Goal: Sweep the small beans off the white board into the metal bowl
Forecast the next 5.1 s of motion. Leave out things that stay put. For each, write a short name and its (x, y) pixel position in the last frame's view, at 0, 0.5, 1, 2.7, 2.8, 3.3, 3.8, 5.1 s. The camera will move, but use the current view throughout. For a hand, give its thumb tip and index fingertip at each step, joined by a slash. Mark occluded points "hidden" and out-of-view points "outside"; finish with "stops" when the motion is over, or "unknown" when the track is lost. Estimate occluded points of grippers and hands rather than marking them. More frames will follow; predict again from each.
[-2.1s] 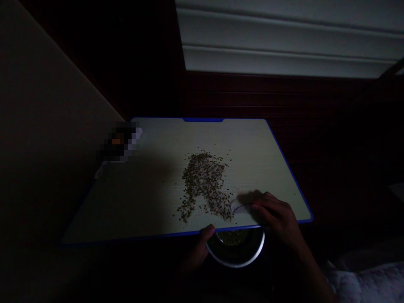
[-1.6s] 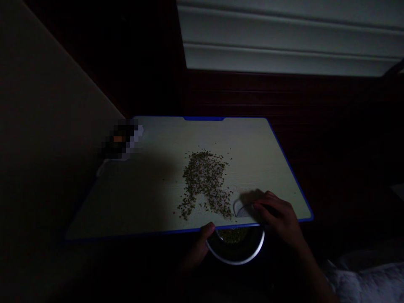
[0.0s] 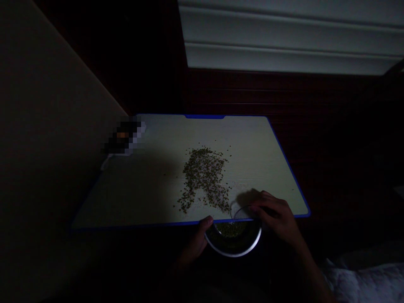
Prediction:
clear plastic spoon: (239, 209) (243, 193) (239, 202) (235, 212) (237, 206) (241, 177) (237, 189) (239, 200)
right hand: (252, 209)/(250, 208) (256, 198)/(252, 195) (254, 203)/(251, 204) (250, 214)/(246, 209) (249, 210)/(245, 205) (254, 179)/(252, 177) (250, 191)/(246, 189) (250, 200)/(246, 197)

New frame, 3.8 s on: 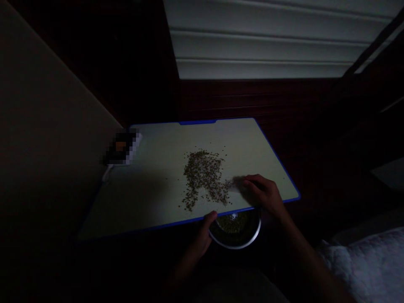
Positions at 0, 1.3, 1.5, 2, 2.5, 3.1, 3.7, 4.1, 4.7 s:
clear plastic spoon: (235, 183) (238, 192) (238, 194) (237, 195) (237, 201) (242, 180) (242, 184) (242, 188) (239, 190)
right hand: (247, 183)/(243, 182) (247, 191)/(244, 189) (248, 192)/(245, 191) (246, 193)/(244, 192) (244, 197)/(241, 195) (254, 181)/(251, 181) (254, 183)/(252, 182) (252, 186)/(250, 186) (252, 186)/(250, 187)

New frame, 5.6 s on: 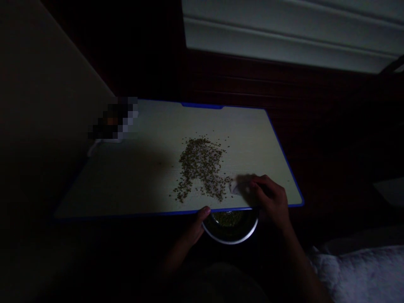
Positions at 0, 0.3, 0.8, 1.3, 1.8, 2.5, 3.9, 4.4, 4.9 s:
clear plastic spoon: (239, 186) (237, 190) (235, 192) (233, 195) (231, 196) (229, 202) (244, 174) (239, 176) (241, 182)
left hand: (207, 206)/(212, 201) (207, 206)/(212, 199) (207, 206)/(212, 202) (209, 206)/(213, 201) (208, 205)/(212, 201) (210, 206)/(210, 212) (209, 206)/(213, 206) stops
right hand: (252, 185)/(249, 184) (250, 189)/(248, 189) (248, 190)/(245, 190) (244, 194)/(241, 192) (244, 194)/(240, 191) (241, 199)/(236, 197) (257, 178)/(255, 176) (251, 180)/(249, 177) (256, 183)/(255, 182)

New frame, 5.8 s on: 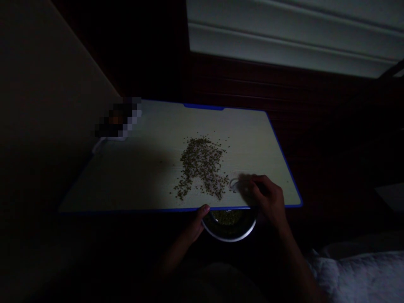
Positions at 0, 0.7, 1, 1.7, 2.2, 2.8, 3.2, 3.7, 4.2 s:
clear plastic spoon: (239, 183) (234, 191) (234, 196) (238, 182) (236, 177) (244, 172) (242, 173) stops
metal bowl: (229, 223) (229, 223) (229, 222) (226, 222) (221, 221) (223, 220) (222, 219) (221, 217) (221, 211)
left hand: (208, 205)/(212, 201) (208, 204)/(213, 203) (209, 204)/(214, 205) (208, 204)/(213, 201) (203, 203)/(207, 202) (203, 205)/(209, 205) (204, 204)/(209, 203) (203, 203)/(207, 199) (204, 197)/(204, 189)
right hand: (250, 184)/(249, 183) (245, 190)/(244, 189) (245, 193)/(243, 194) (253, 183)/(247, 180) (250, 181)/(249, 173) (260, 177)/(260, 168) (258, 177)/(257, 176) (258, 176)/(257, 176) (255, 179)/(255, 171)

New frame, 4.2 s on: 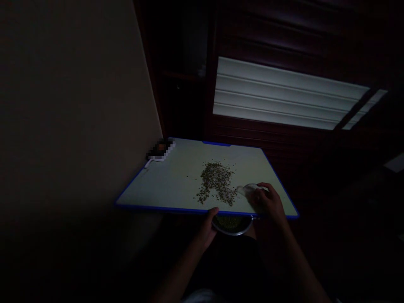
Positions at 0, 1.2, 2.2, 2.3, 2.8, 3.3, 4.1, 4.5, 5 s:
clear plastic spoon: (247, 189) (249, 183) (247, 185) (246, 189) (247, 187) (248, 186) (245, 192) (240, 194) (241, 195)
right hand: (257, 188)/(257, 186) (261, 181)/(258, 178) (256, 186)/(253, 182) (253, 189)/(251, 185) (251, 188)/(251, 183) (252, 187)/(252, 182) (249, 191)/(249, 186) (246, 197)/(244, 193) (248, 195)/(246, 191)

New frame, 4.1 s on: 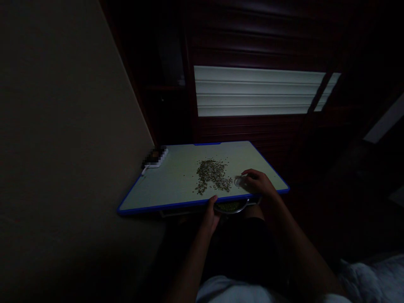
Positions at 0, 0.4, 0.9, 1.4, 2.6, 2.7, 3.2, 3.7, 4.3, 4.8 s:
right hand: (243, 177)/(242, 174) (241, 183)/(239, 181) (242, 181)/(240, 179) (242, 178)/(241, 175) (241, 184)/(239, 182) (241, 184)/(238, 181) (243, 175)/(242, 171) (243, 177)/(242, 173) stops

